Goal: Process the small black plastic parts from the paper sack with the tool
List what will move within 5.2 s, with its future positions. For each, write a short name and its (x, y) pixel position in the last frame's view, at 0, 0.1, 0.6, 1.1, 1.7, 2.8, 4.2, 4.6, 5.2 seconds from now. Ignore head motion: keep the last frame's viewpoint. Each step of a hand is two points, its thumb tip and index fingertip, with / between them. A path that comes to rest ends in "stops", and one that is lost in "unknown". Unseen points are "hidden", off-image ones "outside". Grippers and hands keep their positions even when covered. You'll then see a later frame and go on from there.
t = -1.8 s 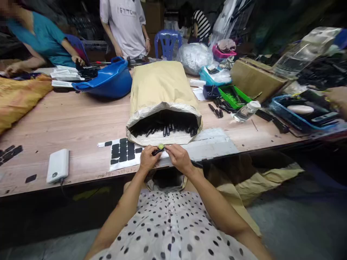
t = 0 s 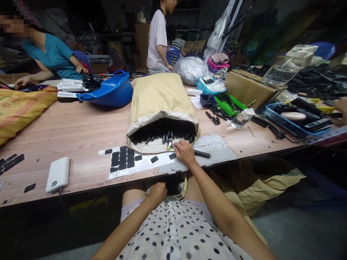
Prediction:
small mallet with yellow and black head: (171, 146) (171, 146) (171, 146) (170, 146) (171, 146) (160, 155) (171, 146) stops
left hand: (164, 190)/(166, 189) (163, 191)/(167, 189) (143, 139)/(142, 134) (138, 139)/(137, 137) (155, 160)/(156, 158) (157, 159)/(159, 156) (169, 188)/(171, 188) (177, 190)/(177, 193) (147, 134)/(148, 132)
right hand: (175, 147)/(172, 145) (175, 147)/(172, 145) (175, 147)/(172, 146) (174, 147)/(172, 146) (175, 147)/(172, 145) (165, 158)/(160, 155) (175, 147)/(172, 146) stops

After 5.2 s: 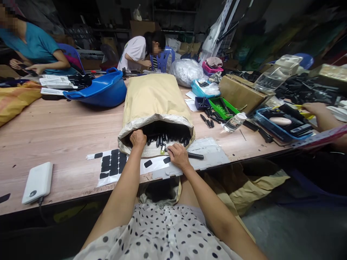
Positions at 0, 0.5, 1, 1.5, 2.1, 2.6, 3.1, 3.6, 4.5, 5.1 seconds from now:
small mallet with yellow and black head: (164, 149) (164, 148) (165, 150) (158, 154) (159, 154) (161, 154) (165, 153) (156, 156) (158, 154) (166, 150)
small black plastic part: hidden (150, 151) (151, 158) (151, 159) (152, 160) (153, 160) (153, 159) (151, 160) (153, 160) (154, 160)
left hand: (141, 136)/(143, 134) (149, 152)/(150, 148) (150, 161)/(150, 158) (151, 161)/(152, 159) stops
right hand: (169, 150)/(166, 149) (169, 150)/(166, 149) (169, 149)/(167, 148) (164, 156)/(159, 152) (162, 158)/(157, 155) (165, 158)/(160, 155) (168, 157)/(163, 154) (160, 161)/(154, 157) (162, 158)/(157, 155) (172, 150)/(167, 147)

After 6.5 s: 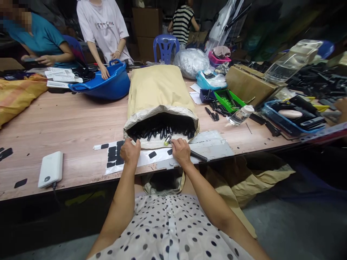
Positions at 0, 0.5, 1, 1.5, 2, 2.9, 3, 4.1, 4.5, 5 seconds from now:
small mallet with yellow and black head: (169, 142) (169, 141) (169, 141) (169, 141) (184, 149) (184, 149) (184, 149) (179, 146) (170, 151) (163, 158)
small black plastic part: hidden (138, 141) (151, 153) (151, 152) (156, 157) (156, 166) (157, 167) (158, 157) stops
left hand: (138, 140)/(133, 139) (139, 145)/(137, 146) (149, 159)/(149, 156) (149, 158)/(149, 155) (152, 161)/(153, 157) (153, 166)/(155, 164) (153, 166)/(155, 164) (152, 158)/(153, 155) (152, 159)/(155, 157) (152, 159)/(152, 152)
right hand: (173, 144)/(170, 141) (173, 144)/(170, 141) (174, 143)/(170, 141) (174, 143)/(170, 141) (160, 157)/(156, 148) (153, 169)/(155, 169) (153, 170)/(155, 169) (180, 147)/(181, 146) (174, 157)/(171, 153) (172, 165)/(163, 158)

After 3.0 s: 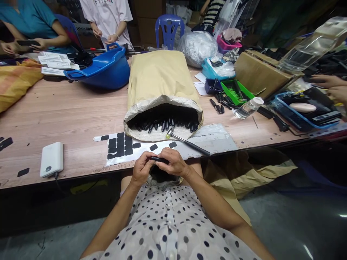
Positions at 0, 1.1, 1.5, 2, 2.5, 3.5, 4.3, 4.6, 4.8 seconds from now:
small mallet with yellow and black head: (185, 142) (180, 139) (171, 144) (164, 151) (173, 140) (175, 141) (164, 148) (166, 147) (174, 139)
small black plastic part: (158, 160) (158, 149) stops
left hand: (153, 159)/(156, 157) (153, 151)/(154, 148) (153, 151)/(155, 150) (153, 151)/(153, 144) (153, 149)/(156, 148) stops
right hand: (154, 162)/(156, 162) (181, 140)/(183, 139) (175, 150)/(172, 146) (173, 158)/(164, 150) (178, 149)/(173, 140) (180, 148)/(175, 140) (173, 155)/(165, 148) (175, 153)/(168, 146) (180, 146)/(175, 139)

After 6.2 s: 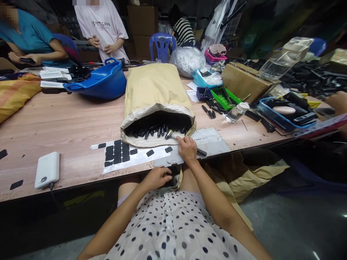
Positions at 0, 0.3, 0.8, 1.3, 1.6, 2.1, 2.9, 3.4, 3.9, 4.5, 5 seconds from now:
small mallet with yellow and black head: (175, 137) (175, 137) (175, 138) (174, 139) (164, 152) (164, 153) (177, 141) stops
small black plastic part: hidden hidden (153, 143) (157, 153) (155, 153) (155, 154) (156, 153) (160, 158) hidden hidden hidden
left hand: (169, 176)/(172, 175) (144, 134)/(143, 132) (151, 146)/(151, 142) (155, 156)/(156, 153) (155, 156)/(157, 153) (156, 156)/(157, 153) (153, 158)/(155, 153) (158, 161)/(159, 158) (159, 183)/(161, 184) (153, 139)/(150, 136) (146, 142)/(147, 139)
right hand: (180, 142)/(175, 137) (180, 142)/(175, 137) (180, 143)/(175, 137) (180, 145)/(176, 139) (172, 158)/(164, 153) (173, 159)/(166, 153) (183, 145)/(178, 143) (180, 144)/(177, 140) stops

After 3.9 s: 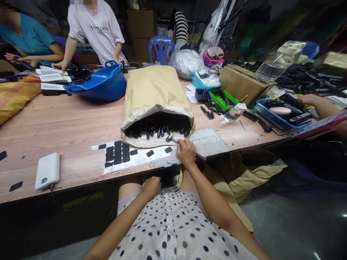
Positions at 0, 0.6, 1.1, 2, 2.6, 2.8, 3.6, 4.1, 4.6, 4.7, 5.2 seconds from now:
small mallet with yellow and black head: (175, 140) (175, 140) (175, 140) (174, 142) (161, 152) (164, 150) (172, 141) stops
small black plastic part: hidden (148, 135) (148, 138) (154, 152) (152, 153) (153, 153) (153, 151) (156, 156) hidden hidden hidden
left hand: (159, 184)/(161, 184) (152, 140)/(149, 136) (146, 143)/(147, 140) (155, 154)/(154, 151) (155, 154)/(156, 151) (155, 154)/(156, 152) (154, 152)/(155, 153) (156, 157)/(157, 158) (160, 182)/(161, 183) (162, 183)/(163, 182) (153, 129)/(150, 126)
right hand: (179, 145)/(176, 141) (179, 145)/(176, 141) (179, 145)/(176, 141) (178, 146)/(174, 144) (166, 155)/(162, 153) (169, 154)/(164, 151) (176, 143)/(173, 142) stops

